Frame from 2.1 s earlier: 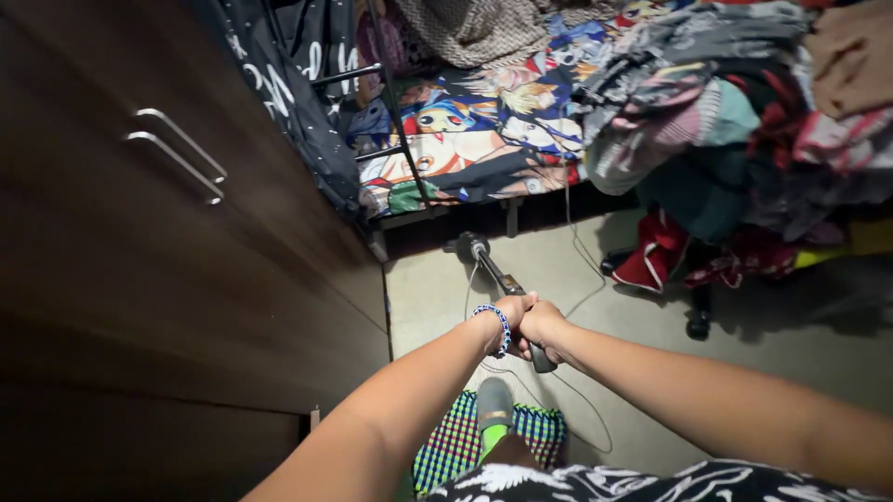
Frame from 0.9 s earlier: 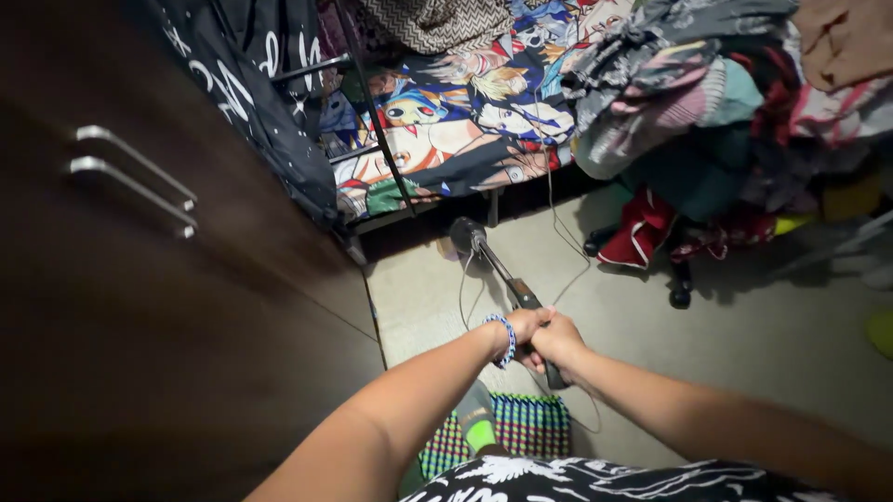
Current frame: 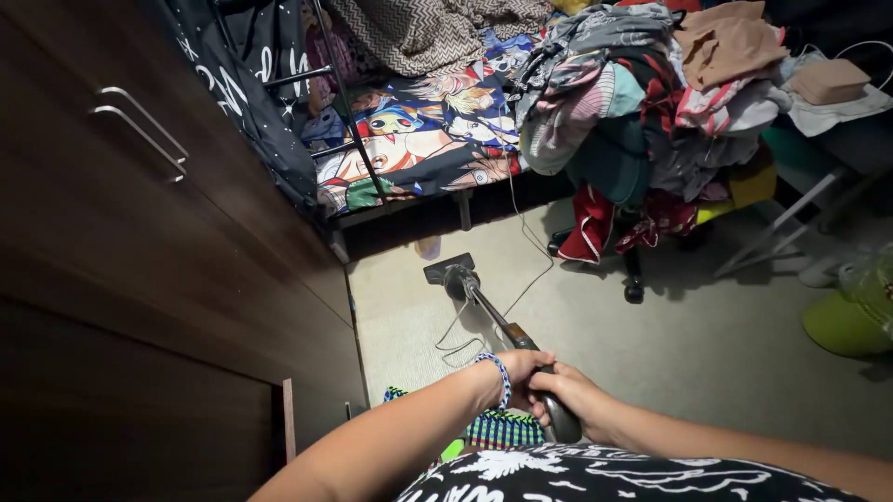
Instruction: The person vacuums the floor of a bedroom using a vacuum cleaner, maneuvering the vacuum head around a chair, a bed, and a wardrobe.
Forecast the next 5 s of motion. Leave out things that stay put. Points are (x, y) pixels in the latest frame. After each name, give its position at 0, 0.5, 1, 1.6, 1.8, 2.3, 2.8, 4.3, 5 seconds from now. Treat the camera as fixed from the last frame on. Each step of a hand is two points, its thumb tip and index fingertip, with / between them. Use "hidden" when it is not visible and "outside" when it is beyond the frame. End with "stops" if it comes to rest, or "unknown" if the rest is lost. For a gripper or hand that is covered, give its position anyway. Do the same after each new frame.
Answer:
black corded stick vacuum cleaner: (495, 318) (459, 265) (427, 227) (419, 236) (409, 248) (399, 287) (429, 322) (376, 256) (358, 247)
left hand: (552, 351)/(557, 381) (491, 280)/(498, 305) (462, 256)/(451, 258) (456, 263)/(455, 285) (449, 271)/(447, 298) (447, 308)/(448, 337) (489, 333)/(492, 372) (403, 263)/(407, 282) (384, 273)/(386, 285)
right hand: (530, 380)/(530, 385) (473, 300)/(476, 309) (427, 256)/(431, 264) (430, 284)/(427, 278) (427, 300)/(423, 293) (425, 338)/(424, 338) (464, 364)/(463, 371) (387, 286)/(382, 288) (367, 289)/(368, 289)

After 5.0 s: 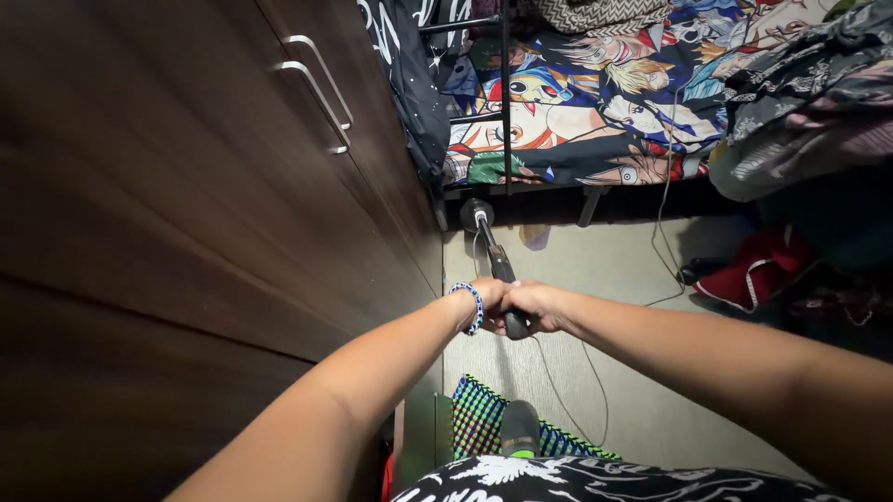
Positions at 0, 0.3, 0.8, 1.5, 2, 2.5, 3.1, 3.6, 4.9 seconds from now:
black corded stick vacuum cleaner: (495, 254) (501, 254) (517, 273) (589, 358) (639, 370) (651, 362) (719, 387) (769, 392) outside
left hand: (517, 291)/(516, 304) (526, 282)/(526, 302) (560, 294)/(554, 323) (661, 375)/(661, 413) (757, 393)/(756, 428) (775, 367)/(776, 406) outside outside (885, 403)/outside
right hand: (498, 307)/(497, 306) (510, 302)/(509, 306) (534, 328)/(530, 332) (633, 420)/(637, 430) (721, 437)/(727, 443) (758, 434)/(770, 445) (886, 492)/outside outside (805, 341)/(803, 277)

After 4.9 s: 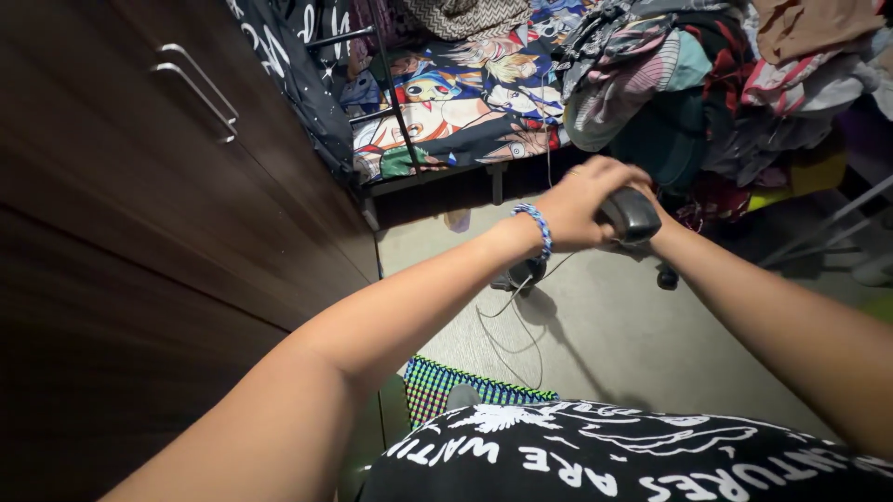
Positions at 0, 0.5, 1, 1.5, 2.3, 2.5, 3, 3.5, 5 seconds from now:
black corded stick vacuum cleaner: (621, 220) (578, 260) (609, 263) (766, 313) (654, 238) (648, 223) (664, 268) (691, 435) (562, 236)
left hand: (610, 232)/(633, 174) (714, 240)/(765, 189) (680, 260)/(730, 239) (736, 286)/(813, 270) (864, 199)/outside (777, 197)/outside (848, 347)/outside (671, 375)/(745, 404) (503, 208)/(502, 215)
right hand: (580, 213)/(571, 170) (726, 202)/(721, 184) (687, 267)/(716, 243) (765, 281)/(772, 268) outside (856, 262)/outside outside (782, 460)/(820, 466) (527, 230)/(529, 231)

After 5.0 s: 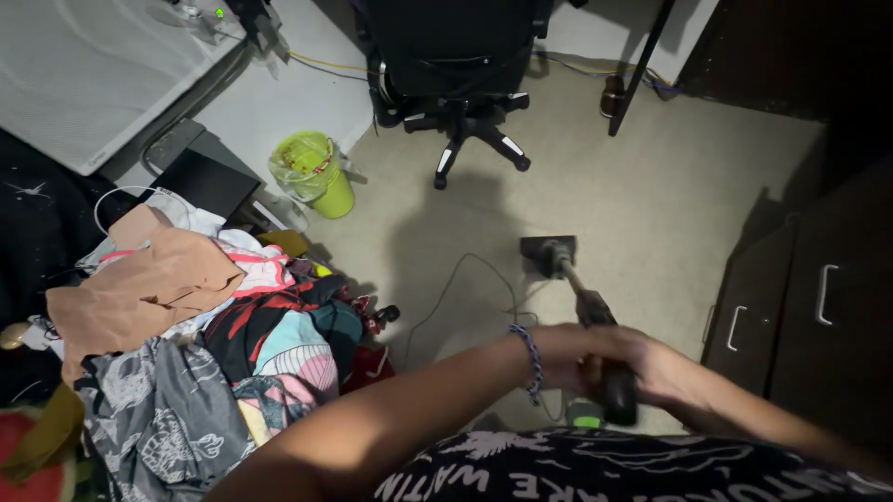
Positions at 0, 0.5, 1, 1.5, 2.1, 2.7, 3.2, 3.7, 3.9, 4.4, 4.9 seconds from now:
black corded stick vacuum cleaner: (579, 290) (501, 274) (518, 239) (598, 255) (634, 213) (614, 197) (584, 235) (540, 268) (533, 262) (525, 270) (576, 235)
left hand: (632, 350)/(619, 361) (557, 337)/(556, 331) (579, 288)/(579, 280) (678, 315)/(670, 304) (673, 259)/(653, 246) (642, 238)/(629, 233) (614, 269)/(599, 271) (563, 306)/(543, 316) (559, 295)/(544, 302) (537, 290)/(526, 283) (575, 283)/(575, 270)
right hand: (591, 336)/(580, 342) (513, 324)/(504, 331) (537, 275)/(526, 282) (634, 306)/(612, 293) (625, 233)/(633, 244) (588, 192)/(592, 204) (566, 214)/(566, 241) (528, 241)/(517, 277) (518, 237)/(509, 273) (510, 254)/(500, 273) (543, 246)/(533, 264)

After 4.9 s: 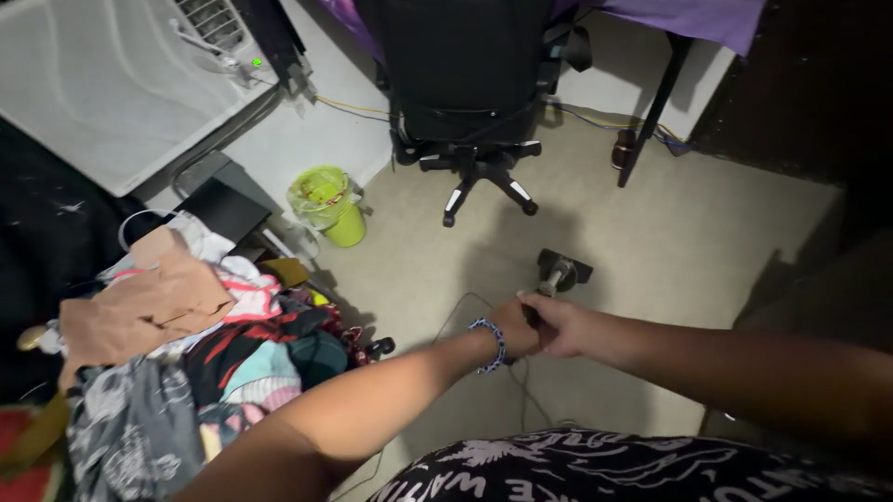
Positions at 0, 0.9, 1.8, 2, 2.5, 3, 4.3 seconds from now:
black corded stick vacuum cleaner: (550, 286) (580, 215) (584, 161) (610, 155) (690, 139) (728, 109) (683, 140)
left hand: (542, 334)/(544, 321) (567, 248)/(570, 234) (581, 192)/(580, 192) (601, 188)/(606, 185) (710, 196)/(698, 174) (765, 164)/(747, 151) (683, 184)/(676, 176)
right hand: (519, 294)/(510, 310) (551, 215)/(542, 228) (585, 168)/(571, 178) (601, 167)/(588, 177) (690, 146)/(678, 162) (738, 116)/(727, 135) (665, 156)/(654, 176)

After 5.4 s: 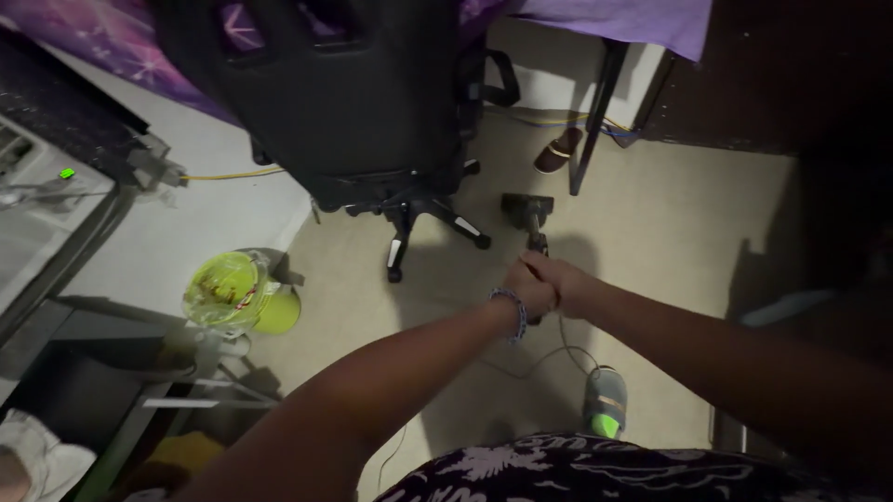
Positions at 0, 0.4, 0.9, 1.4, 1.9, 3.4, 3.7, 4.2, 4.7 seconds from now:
black corded stick vacuum cleaner: (536, 238) (546, 186) (571, 149) (559, 218) (555, 273) (740, 137) (729, 128) (711, 119) (707, 121)
left hand: (555, 293)/(551, 270) (551, 220)/(549, 215) (576, 181)/(573, 183) (574, 259)/(564, 265) (572, 312)/(567, 320) (742, 172)/(733, 178) (734, 164)/(719, 164) (727, 153)/(718, 162) (736, 151)/(730, 148)
right hand: (528, 251)/(513, 271) (600, 240)/(589, 258) (662, 236)/(650, 246) (608, 250)/(597, 261) (573, 255)/(536, 286) (772, 152)/(736, 179) (755, 151)/(722, 172) (732, 128)/(716, 142) (714, 121)/(697, 136)

